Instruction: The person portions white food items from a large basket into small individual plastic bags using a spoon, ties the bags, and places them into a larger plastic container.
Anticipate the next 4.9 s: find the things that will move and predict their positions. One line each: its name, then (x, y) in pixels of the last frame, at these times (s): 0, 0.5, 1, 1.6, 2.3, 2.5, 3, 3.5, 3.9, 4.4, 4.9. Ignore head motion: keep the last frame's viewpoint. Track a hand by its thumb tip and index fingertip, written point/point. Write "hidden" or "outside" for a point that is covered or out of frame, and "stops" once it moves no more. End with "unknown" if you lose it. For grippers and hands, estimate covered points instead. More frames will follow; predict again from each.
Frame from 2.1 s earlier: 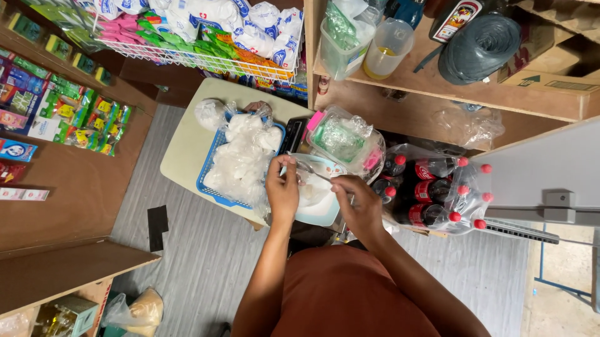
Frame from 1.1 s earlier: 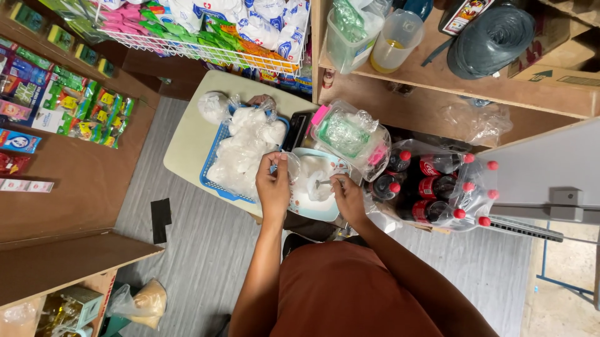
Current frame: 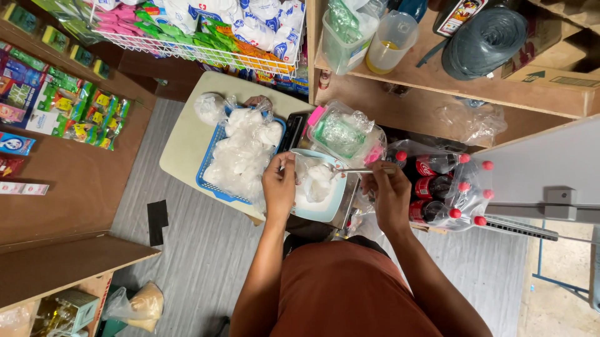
metal spoon: (349, 170) (310, 172) (344, 182) (333, 170) (341, 176) (347, 179) (365, 175) (308, 175) (342, 173) (331, 174) (332, 184)
small clear plastic bag: (299, 172) (302, 178) (292, 171) (288, 176) (293, 175) (293, 174) (301, 175) (303, 181) (294, 176) (278, 176) (273, 181)
left hand: (291, 157)/(296, 158) (295, 157)/(298, 158) (281, 157)/(286, 156) (277, 161)/(283, 163) (280, 162)/(286, 163) (282, 161)/(289, 163) (290, 161)/(295, 163) (294, 166)/(298, 165) (285, 165)/(289, 165) (267, 165)/(272, 164) (261, 171)/(266, 169)
right hand: (378, 165)/(371, 168) (322, 185)/(320, 178) (365, 181)/(362, 178) (330, 180)/(328, 175) (356, 173)/(352, 173) (368, 176)/(363, 176) (395, 172)/(385, 173) (326, 177)/(321, 173) (369, 180)/(364, 177) (332, 177)/(328, 172) (334, 176)/(330, 175)

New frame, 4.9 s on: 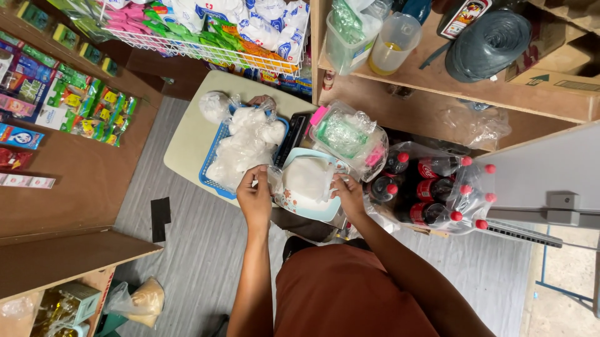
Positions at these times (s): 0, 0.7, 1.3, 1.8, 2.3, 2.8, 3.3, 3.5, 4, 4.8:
metal spoon: (334, 184) (359, 184) (338, 169) (302, 179) (361, 180) (333, 179) (335, 183) (341, 183) (353, 181) (336, 171)
small clear plastic bag: (275, 180) (293, 177) (300, 180) (298, 183) (290, 176) (280, 180) (279, 183) (281, 181) (290, 178) (302, 181)
left hand: (263, 169)/(268, 168) (283, 165)/(288, 166) (291, 168)/(295, 168) (289, 167)/(294, 166) (281, 165)/(285, 165) (270, 168)/(275, 168) (268, 170)/(273, 171) (271, 169)/(277, 169) (279, 165)/(284, 166) (293, 169)/(297, 167)
right hand: (336, 177)/(332, 176) (385, 184)/(378, 183) (363, 162)/(356, 163) (314, 193)/(309, 186) (391, 179)/(384, 179) (335, 182)/(331, 177) (334, 179)/(332, 174) (342, 174)/(338, 174) (368, 181)/(362, 179) (363, 163)/(357, 163)

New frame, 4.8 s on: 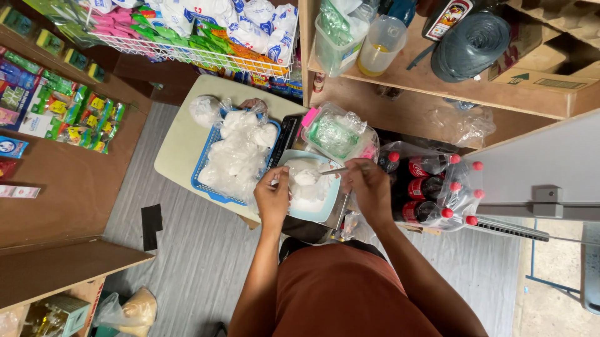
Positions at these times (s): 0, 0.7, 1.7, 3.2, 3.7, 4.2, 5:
metal spoon: (328, 172) (339, 175) (329, 195) hidden hidden (325, 174) (328, 175)
small clear plastic bag: (295, 183) (283, 182) (282, 182) (289, 202) (295, 201) (302, 199) (302, 199)
large plastic bag of white powder: (310, 187) (310, 187) (310, 187) (310, 187) (306, 169) (309, 167) (316, 171)
left hand: (285, 171)/(289, 169) (274, 171)/(279, 170) (273, 168)/(279, 167) (275, 194)/(281, 194) (326, 181)/(314, 171) (294, 159)/(301, 155) (307, 167)/(305, 152)
right hand: (355, 164)/(348, 164) (362, 185)/(357, 180) (318, 192)/(320, 178) (299, 206)/(296, 195) (328, 188)/(336, 174) (321, 172)/(327, 177) (329, 172)/(335, 160)

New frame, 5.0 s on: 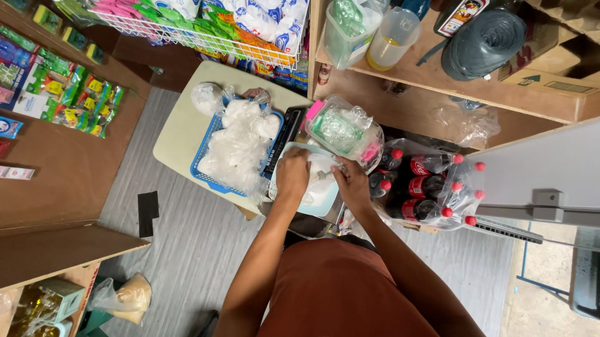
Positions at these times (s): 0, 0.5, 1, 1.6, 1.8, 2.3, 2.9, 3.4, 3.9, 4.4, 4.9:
metal spoon: (329, 172) (330, 170) (332, 168) (329, 166) (328, 166) (326, 164) (322, 171) (336, 165) (336, 178) (309, 193) (329, 173)
small clear plastic bag: (307, 197) (307, 197) (307, 197) (307, 197) (307, 197) (307, 197) (307, 197) (307, 197) (289, 189) stops
left hand: (308, 163)/(307, 148) (327, 149)/(322, 151) (308, 157)/(308, 149) (314, 162)/(309, 149) (316, 169)/(320, 159) (310, 169)/(306, 144) (300, 163)/(294, 155) (293, 166)/(285, 161) (296, 194)/(288, 194) (294, 197)/(287, 190) (291, 194)/(285, 189)
right hand: (330, 169)/(337, 157) (328, 163)/(329, 165) (334, 164)/(337, 158) (339, 162)/(336, 157) (335, 167)/(335, 160) (331, 163)/(332, 159) (333, 164)/(331, 166) (357, 162)/(351, 165) (360, 171)/(354, 176) (324, 191)/(322, 189) (347, 176)/(344, 175)

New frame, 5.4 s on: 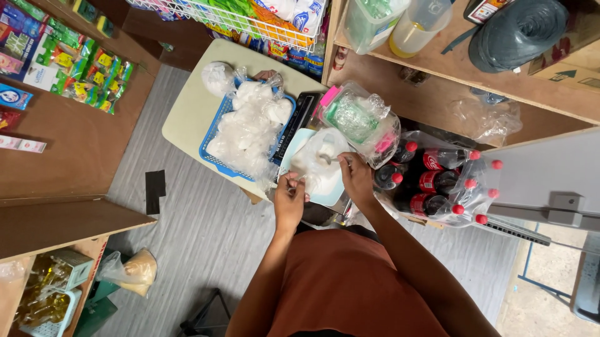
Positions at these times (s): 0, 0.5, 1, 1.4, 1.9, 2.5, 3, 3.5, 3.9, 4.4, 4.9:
metal spoon: (333, 159) (346, 155) (327, 174) (321, 176) (334, 163) (332, 164) (332, 164) (332, 164) (332, 164) (339, 175) (340, 159)
small clear plastic bag: (302, 181) (302, 181) (308, 180) (303, 179) (300, 179) (308, 175) (310, 174) (315, 179) (313, 181) (304, 181) (304, 180)
left hand: (303, 181)/(299, 175) (299, 178)/(299, 180) (300, 175)/(301, 178) (296, 174)/(297, 178) (295, 172)/(297, 176) (301, 168)/(300, 171) (301, 175)/(297, 170) (304, 175)/(301, 179) (303, 176)/(299, 181) (301, 176)/(296, 172) (296, 175)/(297, 175)
right hand: (341, 157)/(342, 155) (368, 152)/(362, 155) (344, 172)/(341, 171) (336, 181)/(335, 176) (341, 168)/(343, 162) (323, 169)/(323, 162) (325, 170)/(324, 164) (333, 178)/(336, 174) (327, 181)/(327, 177) (344, 184)/(349, 177) (350, 161)/(350, 156)

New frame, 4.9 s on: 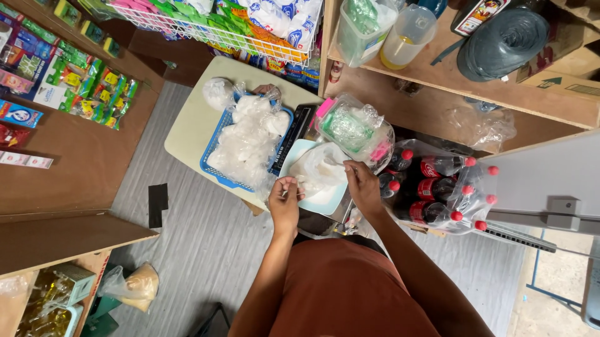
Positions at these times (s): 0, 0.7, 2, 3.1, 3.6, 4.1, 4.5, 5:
small clear plastic bag: (303, 186) (302, 187) (299, 186) (303, 166) (253, 168) (213, 154) (181, 138) (226, 148)
left hand: (295, 181)/(296, 181) (295, 184)/(297, 185) (295, 185)/(293, 183) (281, 166)/(263, 151) (236, 150)/(250, 144) (173, 135)/(196, 127) (162, 119)/(180, 113) (226, 151)/(236, 149)
right hand: (347, 167)/(348, 163) (358, 162)/(353, 162) (362, 180)/(355, 179) (312, 174)/(306, 158) (263, 179)/(262, 158) (229, 159)/(229, 140) (255, 148)/(255, 138) (269, 164)/(267, 160)

